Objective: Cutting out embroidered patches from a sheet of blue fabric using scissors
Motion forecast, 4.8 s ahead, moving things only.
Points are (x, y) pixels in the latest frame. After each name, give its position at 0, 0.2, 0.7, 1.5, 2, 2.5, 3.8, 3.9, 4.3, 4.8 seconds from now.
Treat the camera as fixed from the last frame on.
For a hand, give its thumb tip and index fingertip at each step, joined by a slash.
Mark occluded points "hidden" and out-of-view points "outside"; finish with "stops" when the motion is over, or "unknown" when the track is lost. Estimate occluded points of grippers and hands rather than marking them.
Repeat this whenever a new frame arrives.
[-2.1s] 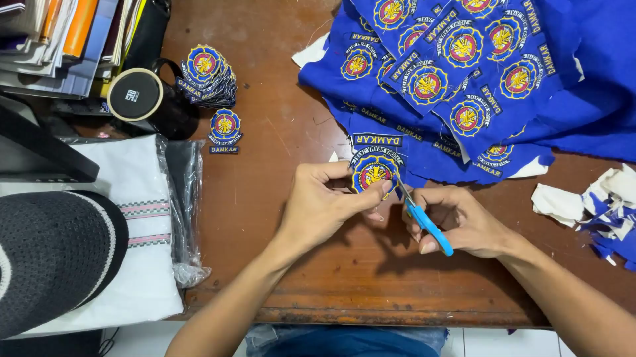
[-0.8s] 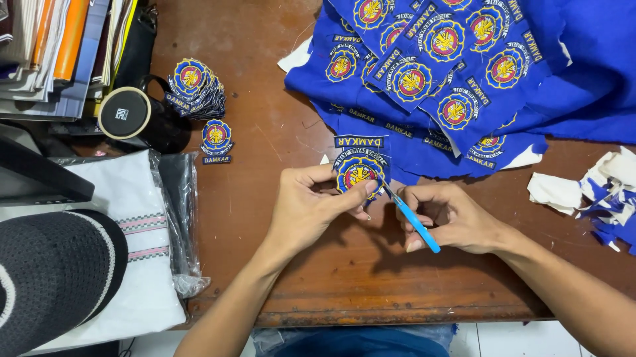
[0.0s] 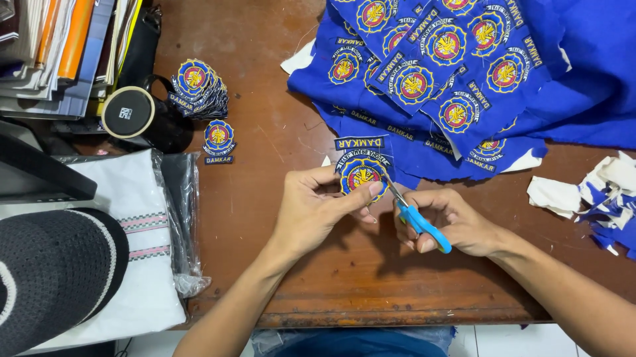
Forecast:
left hand: (378, 187)/(371, 181) (378, 187)/(371, 181) (382, 190)/(377, 183) (386, 197)/(380, 187) (384, 192)/(379, 186) (385, 191)/(381, 187) (383, 193)/(379, 186) stops

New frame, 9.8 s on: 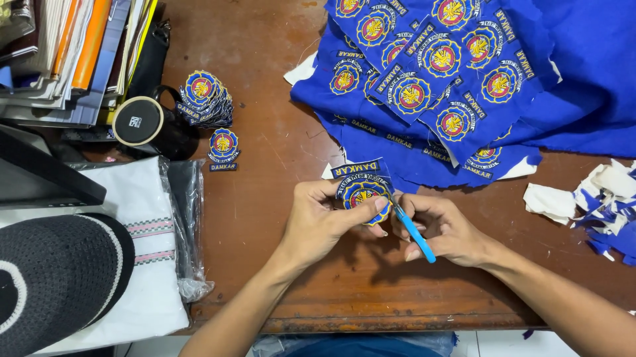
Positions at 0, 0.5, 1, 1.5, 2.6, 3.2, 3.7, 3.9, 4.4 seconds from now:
left hand: (386, 203)/(381, 195) (384, 204)/(380, 197) (382, 195)/(379, 194) (383, 199)/(377, 192) (384, 202)/(379, 200) (385, 202)/(381, 202) (390, 196)/(383, 191) (383, 190)/(375, 178) (387, 199)/(377, 187)

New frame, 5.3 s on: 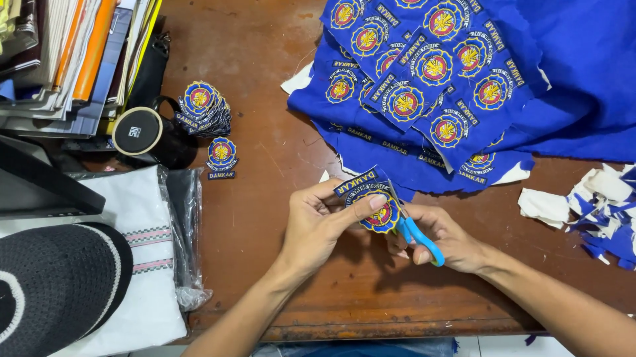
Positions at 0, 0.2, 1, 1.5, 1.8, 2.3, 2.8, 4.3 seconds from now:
right hand: (411, 263)/(394, 246) (414, 263)/(395, 248) (418, 256)/(403, 245) (416, 257)/(403, 247) (413, 260)/(401, 246) (399, 258)/(395, 242) (395, 262)/(400, 243) (401, 266)/(398, 246)

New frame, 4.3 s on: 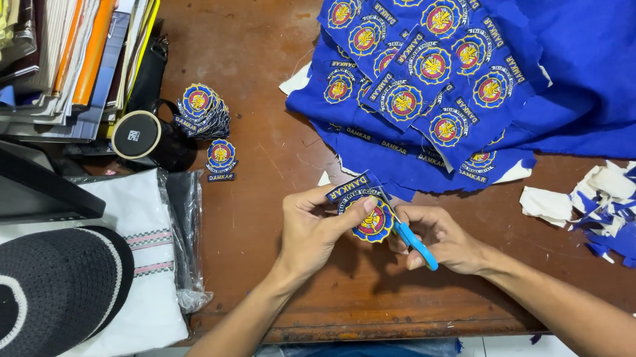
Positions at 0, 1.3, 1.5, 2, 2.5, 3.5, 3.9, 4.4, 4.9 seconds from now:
right hand: (399, 267)/(397, 246) (399, 262)/(398, 245) (403, 266)/(400, 247) (398, 266)/(400, 244) (399, 263)/(400, 246) (400, 265)/(394, 249) (422, 264)/(398, 252) (428, 261)/(401, 252) (411, 268)/(394, 249)

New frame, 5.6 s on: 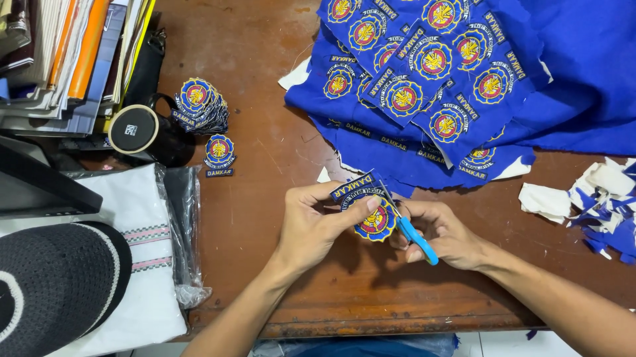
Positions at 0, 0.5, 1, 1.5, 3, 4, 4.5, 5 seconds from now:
blue-handled scissors: (406, 228) (402, 230) (399, 216) (396, 220) (399, 219) (396, 226) stops
embroidered DAMKAR patch: (367, 206) (357, 201) (337, 183) (341, 185) (350, 191) stops
left hand: (380, 203)/(374, 194) (372, 197)/(364, 187) (351, 180)/(344, 172) (359, 186)/(354, 174) (357, 190)/(367, 185) (362, 200)/(355, 186) (365, 209)/(360, 187) (367, 205)/(368, 179)

